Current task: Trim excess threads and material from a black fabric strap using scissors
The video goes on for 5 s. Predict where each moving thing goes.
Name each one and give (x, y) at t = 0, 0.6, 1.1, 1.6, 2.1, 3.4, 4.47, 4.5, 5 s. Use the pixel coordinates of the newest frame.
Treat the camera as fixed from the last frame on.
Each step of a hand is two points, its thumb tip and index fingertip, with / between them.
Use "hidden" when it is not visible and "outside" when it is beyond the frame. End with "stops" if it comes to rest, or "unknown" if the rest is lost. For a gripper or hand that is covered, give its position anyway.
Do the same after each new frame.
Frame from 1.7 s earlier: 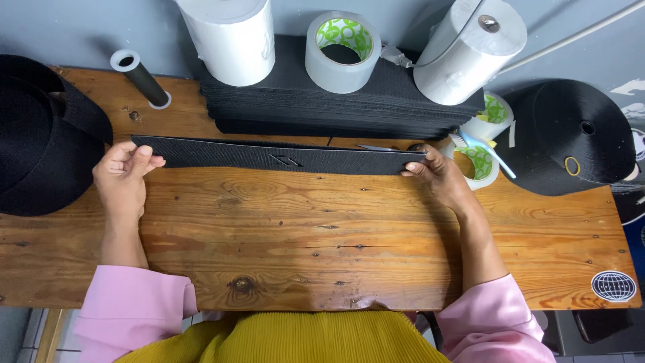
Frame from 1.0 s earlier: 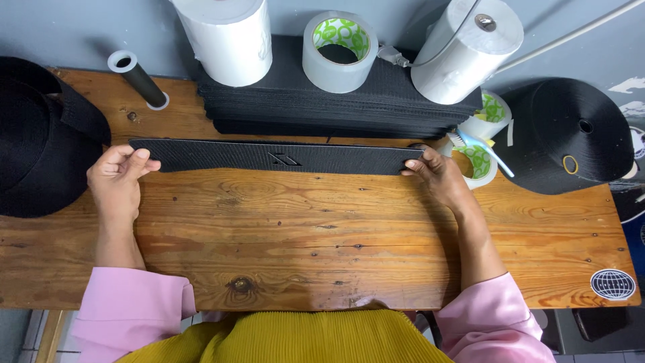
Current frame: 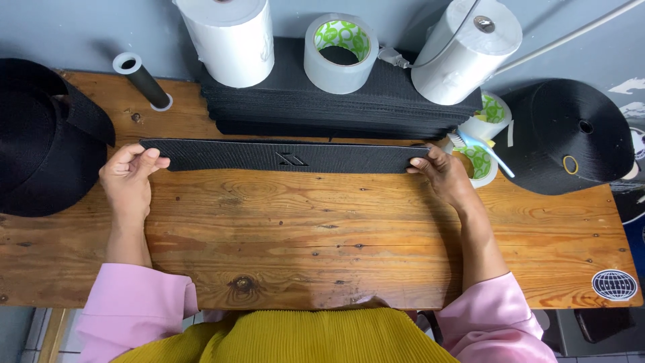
black fabric strap: (285, 156) (285, 156) (285, 157) (285, 157) (278, 162) (287, 156) (286, 156) (285, 156) (264, 161)
left hand: (155, 150)/(148, 149) (155, 150)/(147, 150) (153, 151)/(146, 150) (154, 152)/(146, 150) (144, 158)/(140, 163) (154, 152)/(151, 150) (152, 152)/(147, 151) (151, 152)/(146, 151) (125, 154)/(121, 151)
right hand: (415, 160)/(410, 158) (415, 160)/(410, 159) (413, 161)/(411, 162) (413, 160)/(412, 162) (408, 163)/(411, 168) (415, 158)/(415, 160) (414, 160)/(414, 162) (413, 161)/(414, 163) (397, 167)/(407, 177)

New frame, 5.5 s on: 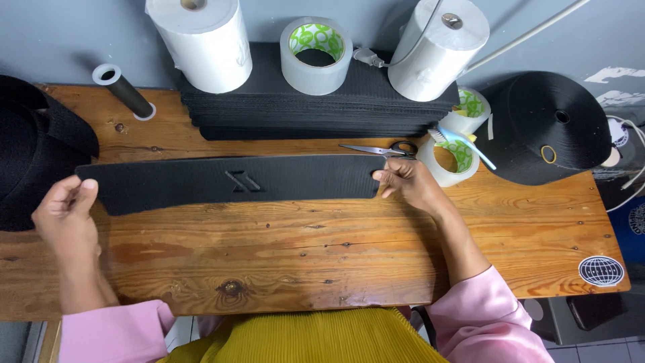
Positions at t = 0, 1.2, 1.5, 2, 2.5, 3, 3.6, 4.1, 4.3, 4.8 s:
black fabric strap: (234, 180) (257, 160) (256, 160) (228, 214) (227, 214) (207, 213) (204, 207) stops
left hand: (92, 181)/(87, 176) (123, 167)/(120, 171) (122, 167)/(119, 171) (88, 227)/(81, 227) (239, 187)/(237, 166) (327, 164)/(320, 165) (323, 162)/(310, 173) (319, 160)/(309, 167) (318, 158)/(310, 166) (313, 165)/(298, 167)
right hand: (374, 175)/(393, 186) (389, 159)/(411, 168) (390, 157)/(405, 169) (358, 189)/(375, 197) (351, 192)/(356, 199) (330, 187)/(338, 193) (327, 184)/(335, 191) (329, 189)/(335, 195) (328, 187)/(333, 194) (329, 184)/(332, 189)

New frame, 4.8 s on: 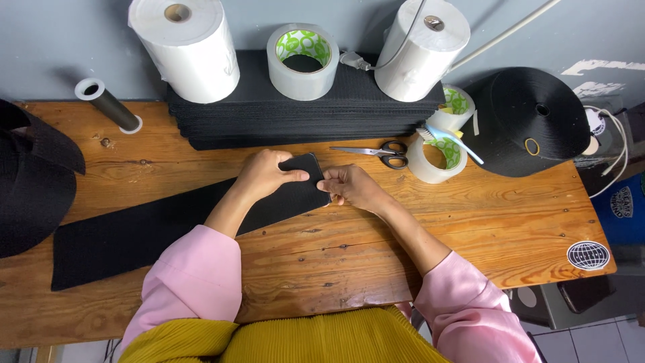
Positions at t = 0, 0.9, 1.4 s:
black-handled scissors: (376, 151) (375, 152) (363, 163)
right hand: (322, 187)/(326, 193) (393, 161)/(395, 150) (382, 171)/(390, 153)

